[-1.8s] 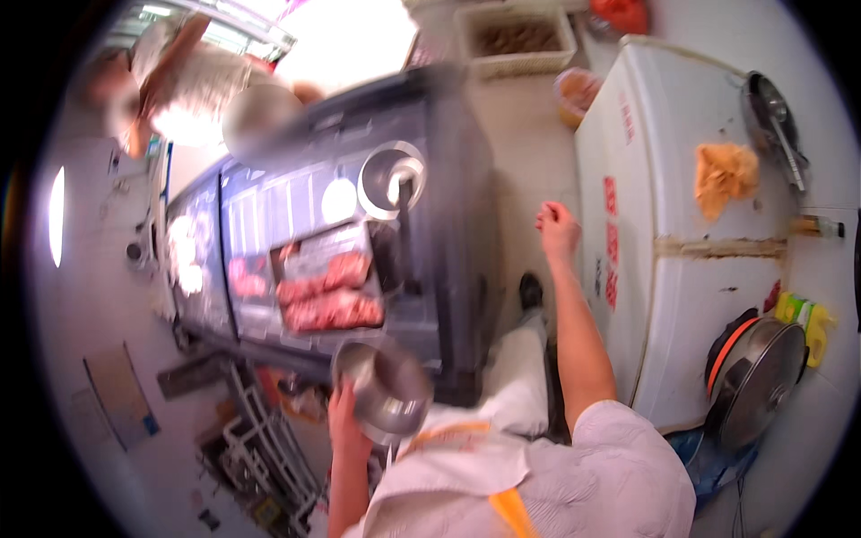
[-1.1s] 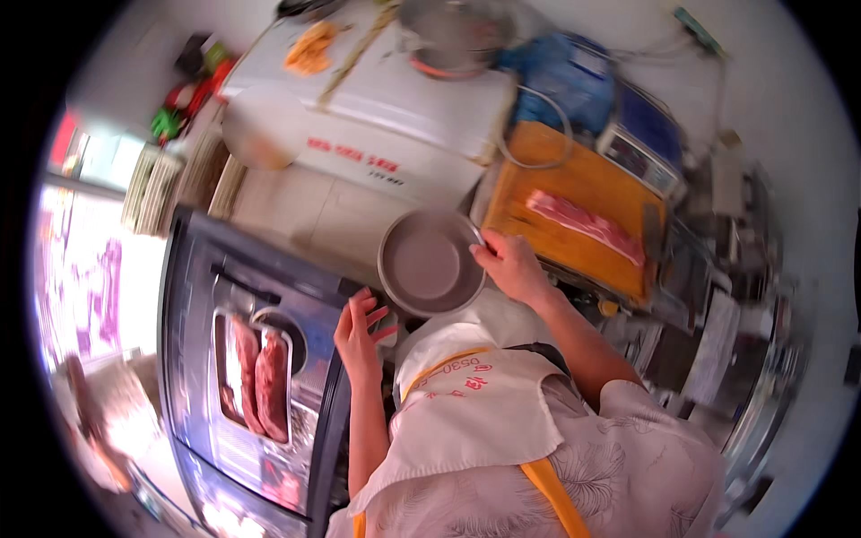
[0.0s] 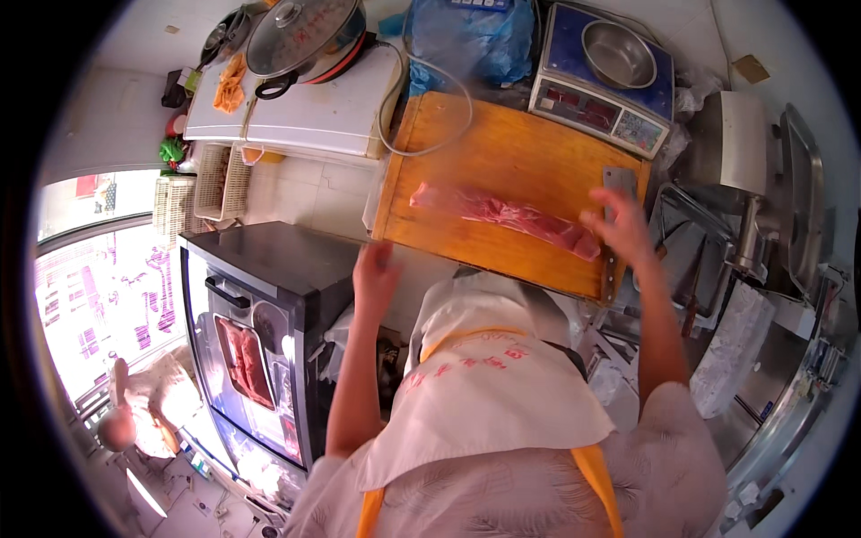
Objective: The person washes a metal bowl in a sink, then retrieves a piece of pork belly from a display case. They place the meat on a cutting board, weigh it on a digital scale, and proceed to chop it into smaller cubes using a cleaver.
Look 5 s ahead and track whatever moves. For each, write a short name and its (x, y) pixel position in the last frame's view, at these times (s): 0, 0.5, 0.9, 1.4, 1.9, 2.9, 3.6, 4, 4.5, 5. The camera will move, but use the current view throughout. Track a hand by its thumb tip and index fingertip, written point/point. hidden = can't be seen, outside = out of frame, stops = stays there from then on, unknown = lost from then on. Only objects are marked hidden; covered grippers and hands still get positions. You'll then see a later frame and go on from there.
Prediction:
long strip of pork belly: (506, 215) (507, 218) (518, 213) (637, 61) (622, 49) (620, 53) (645, 36) (565, 132) (432, 218) (446, 234)
left hand: (404, 262)/(394, 246) (439, 208)/(451, 183) (447, 210)/(464, 187) (563, 32)/(566, 13) (596, 31)/(590, 21) (584, 25)/(567, 14) (601, 3)/outside (508, 105)/(511, 90) (369, 248)/(357, 207) (356, 301)/(345, 235)
right hand: (592, 209)/(600, 190) (567, 255)/(575, 224) (585, 249)/(590, 220) (698, 109)/(701, 86) (660, 71)/(660, 58) (669, 89)/(689, 81) (713, 60)/(711, 51) (671, 162)/(668, 145) (633, 167)/(641, 147) (632, 175)/(632, 164)

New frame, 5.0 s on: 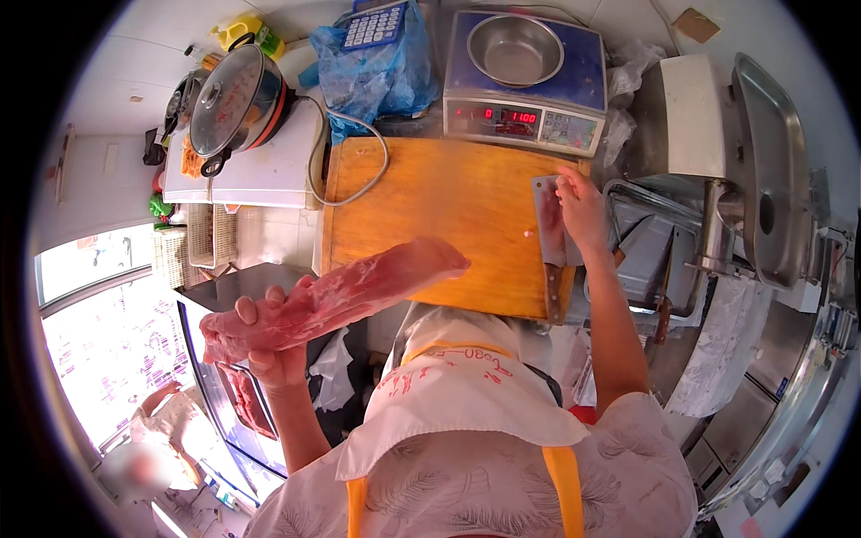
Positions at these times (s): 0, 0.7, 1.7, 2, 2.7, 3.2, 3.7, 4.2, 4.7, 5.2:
long strip of pork belly: (335, 297) (359, 256) (515, 46) stops
left hand: (256, 368)/(250, 315) (302, 307)/(295, 249) (494, 38)/(475, 16) (407, 75)/(397, 73) (359, 331)/(369, 334) (360, 341)/(370, 343) (367, 352)/(376, 355) (372, 375)/(383, 374) (414, 430)/(424, 431) (367, 374)/(371, 374)
right hand: (564, 181)/(565, 169) (531, 164)/(499, 164) (552, 36)/(570, 26) (652, 88)/(656, 78) (563, 241)/(564, 234) (495, 222)/(505, 203) (453, 247)/(459, 233) (433, 295)/(434, 285) (445, 319)/(438, 297) (510, 226)/(521, 198)

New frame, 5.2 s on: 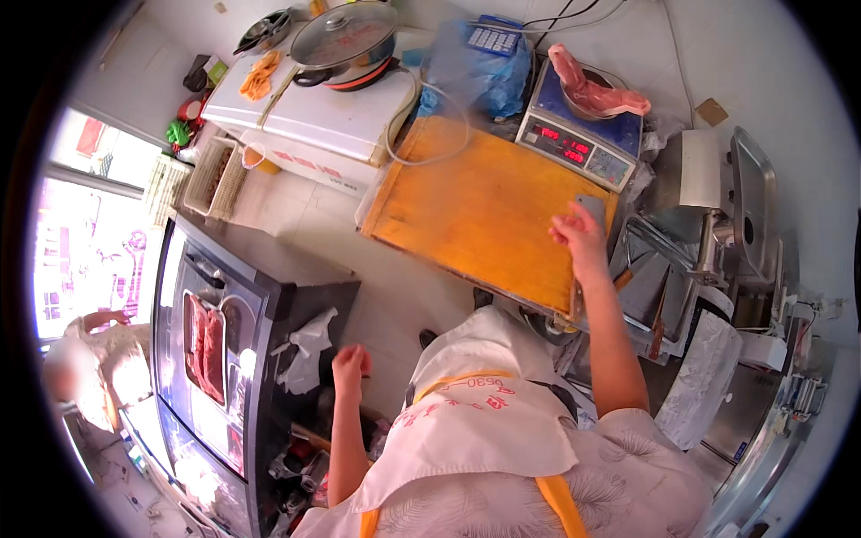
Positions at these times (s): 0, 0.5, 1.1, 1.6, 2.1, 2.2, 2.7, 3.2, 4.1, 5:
long strip of pork belly: (592, 91) (593, 93) (613, 78) (489, 211) (492, 222) (489, 223) (499, 217) (483, 206) (464, 204) (468, 204)
steel cleaver with wooden handle: (591, 215) (591, 215) (591, 215) (591, 215) (588, 240) (589, 237) (590, 235) (590, 245) (556, 196) (481, 227)
left hand: (364, 348)/(368, 350) (563, 81)/(553, 70) (586, 52)/(577, 40) (436, 209)/(433, 187) (489, 236)/(499, 212) (510, 237)/(518, 213) (517, 230)/(520, 212) (459, 221)/(471, 194) (411, 228)/(409, 200) (402, 211)/(398, 208)
right hand: (560, 220)/(569, 204) (618, 113)/(630, 105) (657, 96)/(655, 90) (565, 217)/(565, 210) (569, 291)/(593, 279) (574, 290)/(598, 277) (586, 274)/(599, 266) (588, 284)/(586, 288) (562, 224)/(565, 235) (486, 262)/(495, 267)

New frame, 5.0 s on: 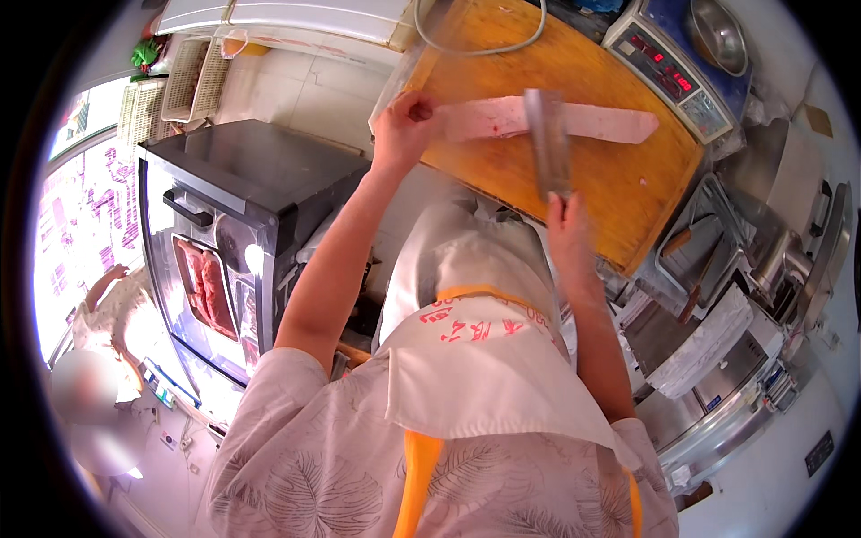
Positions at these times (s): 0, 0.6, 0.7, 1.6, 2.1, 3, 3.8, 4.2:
long strip of pork belly: (535, 116) (543, 115) (549, 118) (563, 115) (558, 97) (576, 106) (593, 114) (549, 120)
steel cleaver with wooden handle: (548, 148) (635, 152) (618, 147) (662, 152) (630, 137) (629, 245) (588, 282) (566, 271)
left hand: (440, 114)/(432, 108) (437, 113)/(431, 108) (438, 112)/(431, 107) (546, 128)/(566, 97) (537, 109)/(544, 80) (504, 125)/(510, 92) (530, 120)/(545, 94) (510, 222)/(520, 197)
right hand: (550, 198)/(559, 206) (617, 195)/(623, 207) (605, 197)/(612, 209) (661, 189)/(658, 197) (646, 184)/(646, 190) (619, 269)/(608, 274) (571, 302)/(560, 312) (561, 305)/(560, 316)

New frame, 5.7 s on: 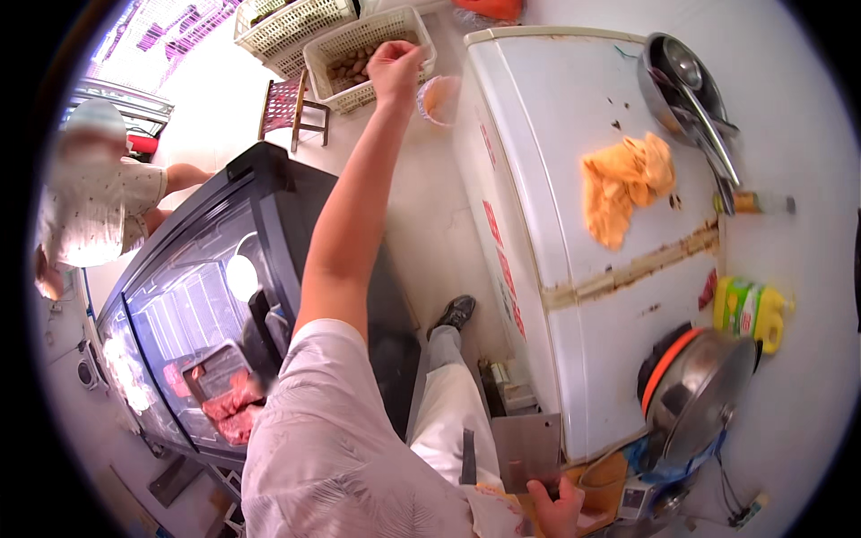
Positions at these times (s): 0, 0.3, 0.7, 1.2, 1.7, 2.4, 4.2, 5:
long strip of pork belly: (575, 511) (575, 511) (575, 511) (575, 511) (575, 511) (584, 520) (555, 498) (558, 507)
steel cleaver with wooden handle: (526, 453) (548, 415) (535, 410) (517, 422) outside outside (577, 518) (570, 521)
left hand: (426, 48)/(420, 53) (410, 76)/(424, 80) (430, 79)/(428, 78) (414, 241)/(409, 232) (540, 466)/(545, 453) outside/(592, 528) (568, 515)/(579, 515) (568, 526)/(580, 524)
right hand: (530, 484)/(539, 482) (540, 440)/(551, 441) (531, 429)/(543, 429) (535, 465)/(547, 468) outside outside (554, 530)/(562, 527) (550, 533)/(552, 529)

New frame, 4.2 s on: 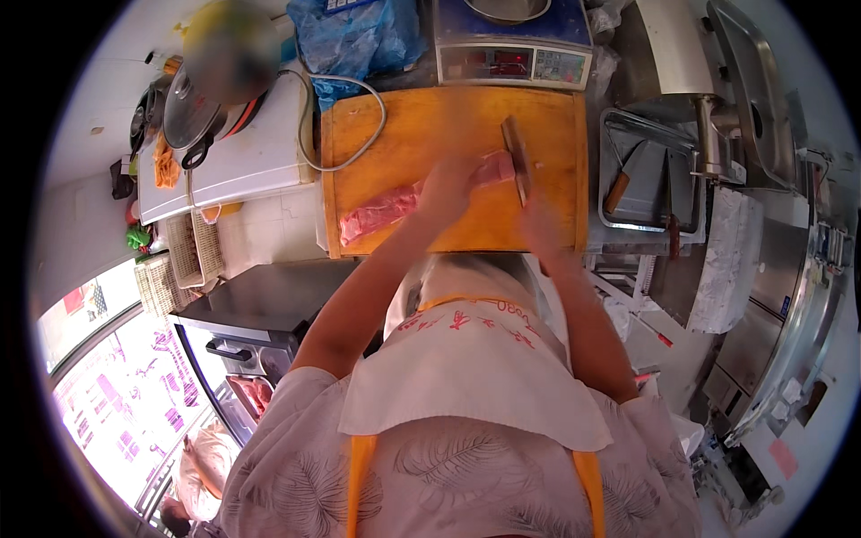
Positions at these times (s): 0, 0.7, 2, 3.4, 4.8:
long strip of pork belly: (428, 194) (421, 196) (419, 200) (408, 202) (416, 199)
steel cleaver with wooden handle: (518, 164) (527, 176) (493, 170) (499, 154) (465, 191)
left hand: (473, 180)/(480, 162) (473, 187)/(473, 167) (460, 196)/(468, 176) (440, 199)/(442, 181) (425, 195)/(426, 183)
right hand: (528, 208)/(536, 193) (535, 215)/(540, 209) (504, 219)/(513, 201) (507, 194)/(518, 180) (483, 244)/(495, 229)

